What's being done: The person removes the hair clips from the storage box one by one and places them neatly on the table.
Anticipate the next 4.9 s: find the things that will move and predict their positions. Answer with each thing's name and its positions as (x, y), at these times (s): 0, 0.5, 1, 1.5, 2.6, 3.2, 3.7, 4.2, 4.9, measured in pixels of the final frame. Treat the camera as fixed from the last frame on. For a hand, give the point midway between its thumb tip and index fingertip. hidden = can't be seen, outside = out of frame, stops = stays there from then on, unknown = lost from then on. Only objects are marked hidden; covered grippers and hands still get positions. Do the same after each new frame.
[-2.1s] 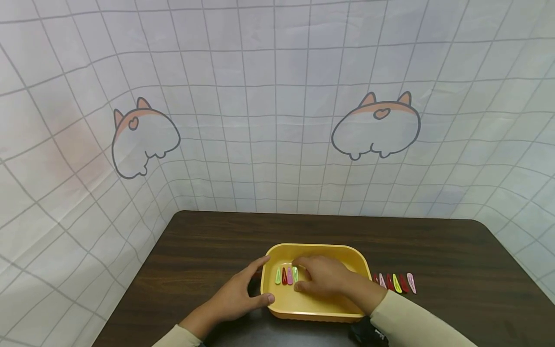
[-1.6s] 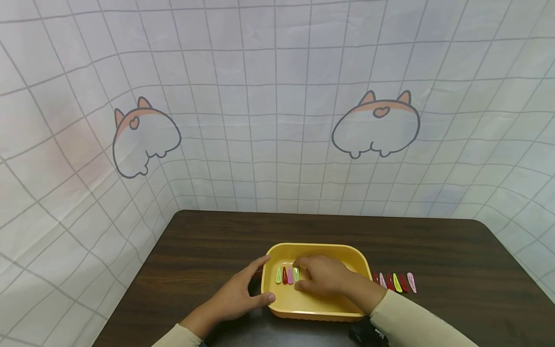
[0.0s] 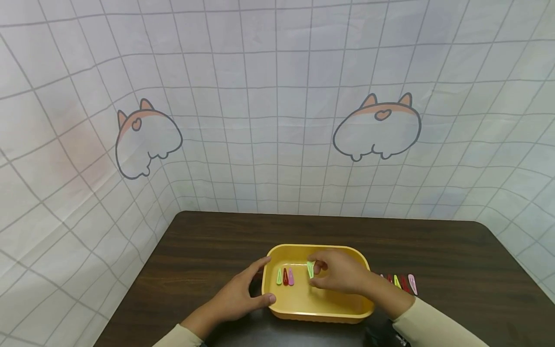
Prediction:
light green hair clip: (310, 269) (321, 268) (328, 267) (338, 265) (356, 263) (368, 264) (377, 265) (382, 268) (396, 272)
right hand: (307, 267) (316, 265) (324, 264) (334, 262) (349, 261) (360, 261) (369, 263) (374, 266) (387, 270)

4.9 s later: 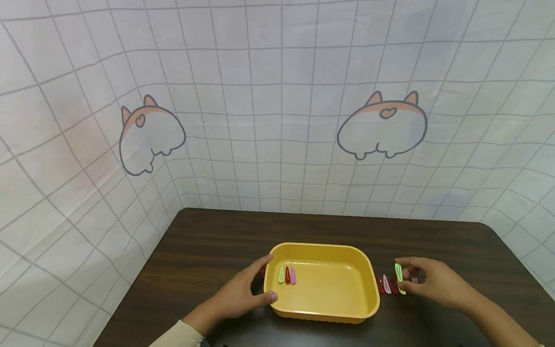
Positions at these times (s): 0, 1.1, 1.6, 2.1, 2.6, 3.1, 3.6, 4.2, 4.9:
light green hair clip: (399, 272) (415, 275) (420, 278) (422, 280) (424, 281) (424, 284) stops
right hand: (390, 270) (407, 273) (411, 275) (414, 277) (415, 278) (414, 281) (412, 282) (406, 267) (382, 256)

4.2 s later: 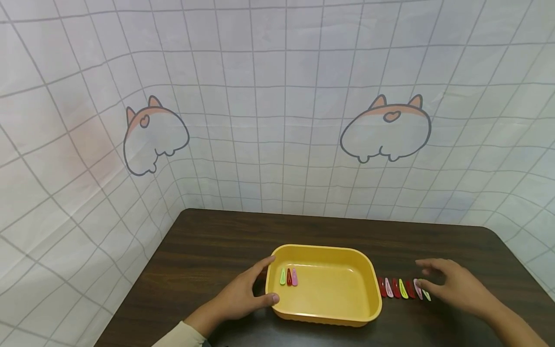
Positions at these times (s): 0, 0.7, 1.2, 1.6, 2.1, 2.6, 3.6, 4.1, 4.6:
right hand: (408, 270) (384, 258) (369, 257) (360, 259) (352, 260) (343, 260) (326, 265) (318, 268) (309, 271)

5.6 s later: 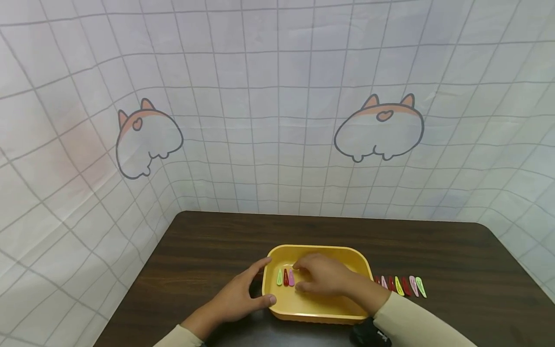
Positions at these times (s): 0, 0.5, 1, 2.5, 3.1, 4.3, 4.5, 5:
bright pink hair clip: (291, 278) (291, 278) (291, 276) (302, 270) (315, 270) (343, 269) (350, 268) (360, 272)
right hand: (294, 273) (290, 273) (289, 272) (298, 266) (310, 267) (337, 266) (343, 265) (353, 268)

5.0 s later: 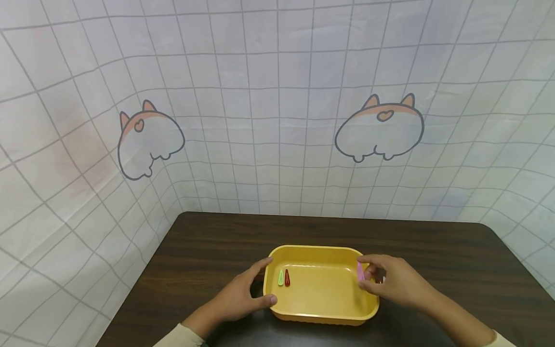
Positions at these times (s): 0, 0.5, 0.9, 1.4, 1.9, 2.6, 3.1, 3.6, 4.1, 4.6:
bright pink hair clip: (361, 273) (375, 278) (383, 284) (388, 295) (388, 302) (387, 308) stops
right hand: (354, 268) (367, 274) (375, 280) (377, 290) (377, 297) (377, 304) (378, 306) (379, 307) (378, 286) (364, 273)

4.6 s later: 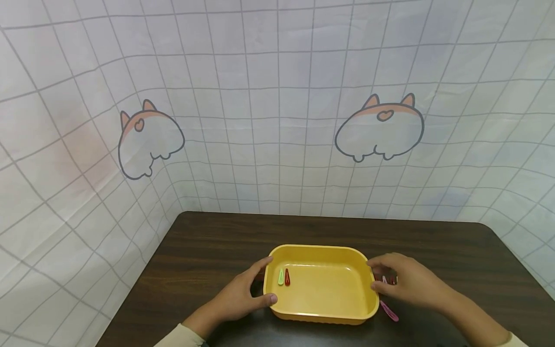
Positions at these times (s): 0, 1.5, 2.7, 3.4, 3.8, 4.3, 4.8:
right hand: (364, 272) (330, 266) (312, 263) (302, 267) (296, 270) (293, 272) (289, 272)

